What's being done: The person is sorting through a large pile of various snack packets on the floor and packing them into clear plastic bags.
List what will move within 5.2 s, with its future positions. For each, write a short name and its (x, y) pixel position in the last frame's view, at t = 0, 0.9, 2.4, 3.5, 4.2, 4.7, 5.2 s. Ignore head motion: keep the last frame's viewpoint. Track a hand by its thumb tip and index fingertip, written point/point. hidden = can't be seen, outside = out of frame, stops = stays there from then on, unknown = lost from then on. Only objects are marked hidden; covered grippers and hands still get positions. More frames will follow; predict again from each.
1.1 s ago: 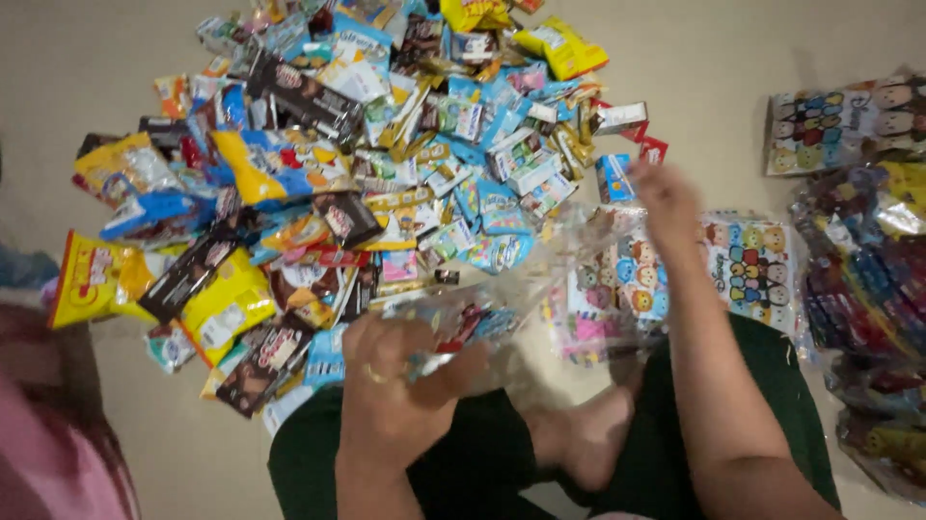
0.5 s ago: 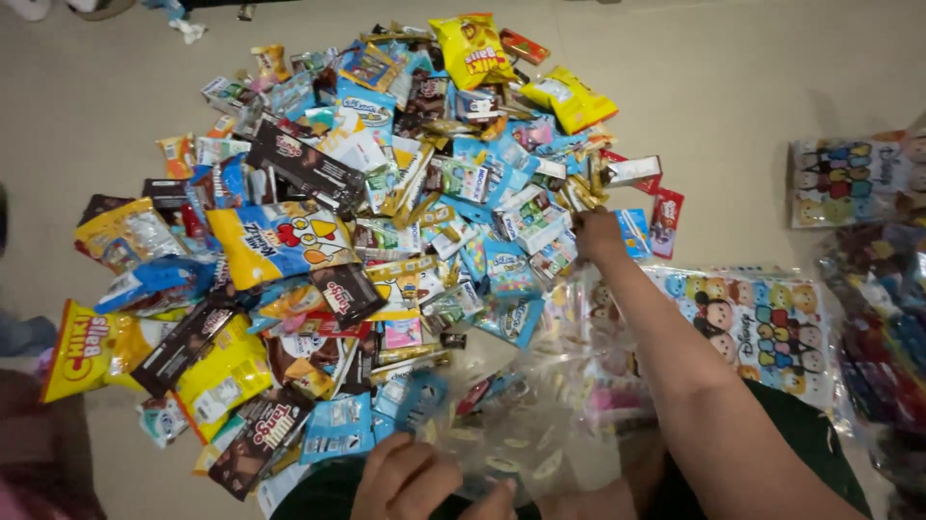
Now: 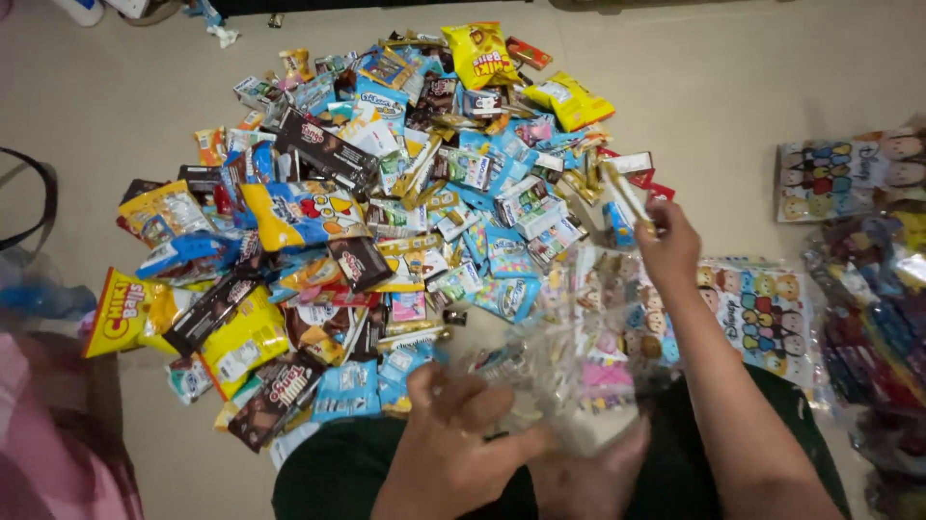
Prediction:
clear printed plastic bag: (543, 368) (560, 404) (523, 358) (567, 392) (570, 403) (555, 372) (514, 369)
dark brown Tango wafer packet: (275, 400) (275, 400) (278, 377) (638, 365) (560, 403) (519, 368) (503, 358)
left hand: (522, 428)/(540, 439) (528, 427)/(562, 447) (268, 381)/(242, 407) (553, 424)/(551, 362) (548, 432)/(527, 436) (557, 453)/(532, 345) (313, 303)/(309, 310)
right hand: (639, 226)/(644, 211) (612, 368)/(602, 354) (624, 346)/(609, 317) (617, 446)/(604, 358) (610, 419)/(618, 305) (604, 419)/(613, 310) (606, 398)/(607, 306)

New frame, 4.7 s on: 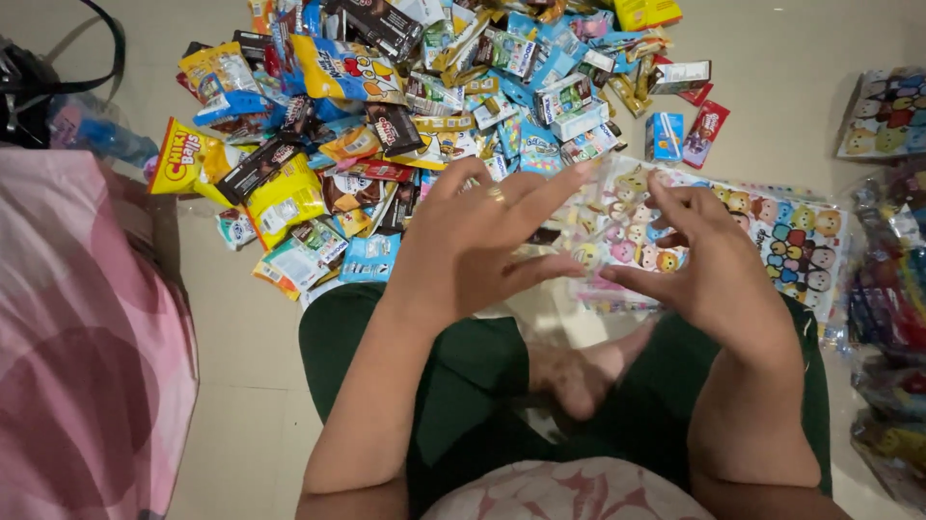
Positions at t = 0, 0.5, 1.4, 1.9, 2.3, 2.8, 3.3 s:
clear printed plastic bag: (579, 231) (540, 226) (546, 221) (606, 249) (542, 230) (539, 217) (550, 230)
dark brown Tango wafer packet: (544, 235) (525, 221) (533, 216) (535, 222) (536, 226) (522, 215) (518, 217)
slim red snack packet: (382, 170) (378, 173) (378, 118) hidden hidden hidden hidden
brown and white snack packet: (354, 196) (354, 196) (354, 196) (354, 196) (354, 196) (360, 184) (334, 136)
left hand: (570, 261)/(563, 165) (356, 176)/(351, 184) (360, 147)/(357, 135) (589, 215)/(638, 171) (344, 142)/(329, 134) (364, 209)/(359, 182) (340, 169)/(329, 161)
right hand: (617, 279)/(647, 173) (623, 256)/(642, 172) (623, 247)/(648, 168) (633, 267)/(661, 175) (632, 267)/(654, 170) (632, 267)/(651, 168) (646, 233)/(641, 188)

